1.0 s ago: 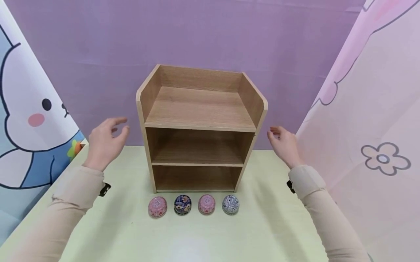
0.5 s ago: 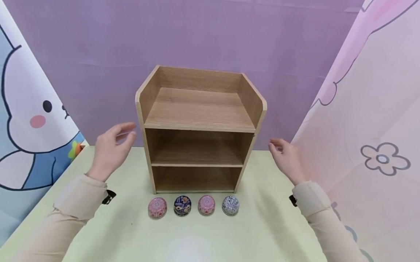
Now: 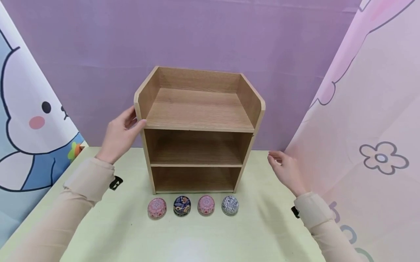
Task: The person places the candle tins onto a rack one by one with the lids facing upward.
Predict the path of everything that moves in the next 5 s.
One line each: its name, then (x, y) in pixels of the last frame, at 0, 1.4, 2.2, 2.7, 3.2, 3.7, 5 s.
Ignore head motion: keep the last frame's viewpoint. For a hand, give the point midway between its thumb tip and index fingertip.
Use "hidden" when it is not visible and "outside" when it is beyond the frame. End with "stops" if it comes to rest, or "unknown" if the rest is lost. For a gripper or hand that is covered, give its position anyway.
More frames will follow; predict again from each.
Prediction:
right hand: (267, 154) (244, 184) (235, 199) (231, 203) (226, 206) (223, 207) (224, 203)

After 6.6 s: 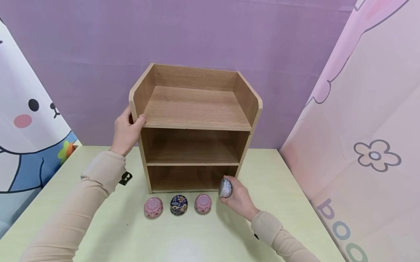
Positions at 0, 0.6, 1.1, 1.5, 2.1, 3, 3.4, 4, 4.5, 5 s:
blue and white patterned candle tin: (226, 188) (223, 184) (221, 184) (220, 185) (219, 187) (214, 191) (214, 187) (212, 168) (206, 149) (201, 134)
right hand: (221, 188) (218, 183) (217, 185) (215, 186) (214, 187) (209, 191) (208, 187) (206, 167) (201, 149) (195, 132)

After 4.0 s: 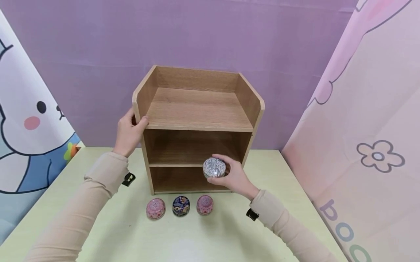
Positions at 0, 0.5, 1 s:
blue and white patterned candle tin: (214, 168) (209, 150) (203, 135)
right hand: (209, 168) (203, 149) (197, 133)

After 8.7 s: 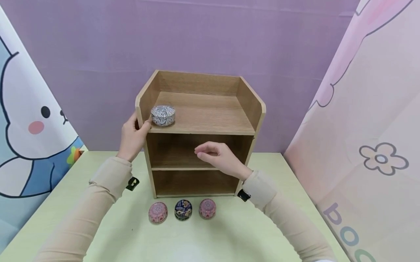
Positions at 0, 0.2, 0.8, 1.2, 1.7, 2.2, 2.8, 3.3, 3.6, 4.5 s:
right hand: (196, 154) (197, 161) (197, 184) (198, 196) (203, 205) (206, 210) (203, 213) (200, 212) (200, 211) (203, 204)

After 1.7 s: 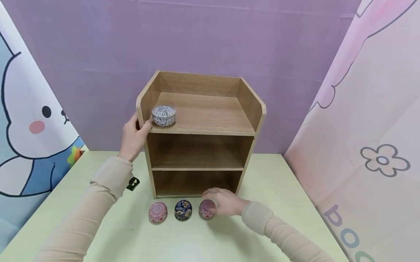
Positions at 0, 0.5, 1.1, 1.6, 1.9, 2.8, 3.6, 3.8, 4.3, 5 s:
pink patterned candle tin: (207, 210) (207, 210) hidden hidden hidden hidden (210, 194) (210, 192) (211, 189) (206, 190)
right hand: (203, 205) (206, 210) (203, 214) (200, 213) (200, 212) (203, 205) (206, 195) (205, 193) (205, 191) (202, 192)

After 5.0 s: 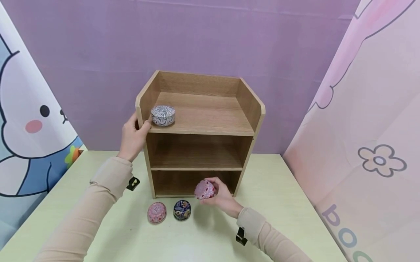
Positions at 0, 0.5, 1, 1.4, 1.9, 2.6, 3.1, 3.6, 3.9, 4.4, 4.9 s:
pink patterned candle tin: (205, 190) (204, 191) (203, 192) (203, 191) (203, 191) (202, 183) (202, 171) (205, 147) (206, 138) (202, 126) (199, 117)
right hand: (201, 192) (202, 193) (201, 194) (199, 191) (198, 193) (197, 184) (197, 171) (201, 146) (201, 137) (197, 125) (194, 115)

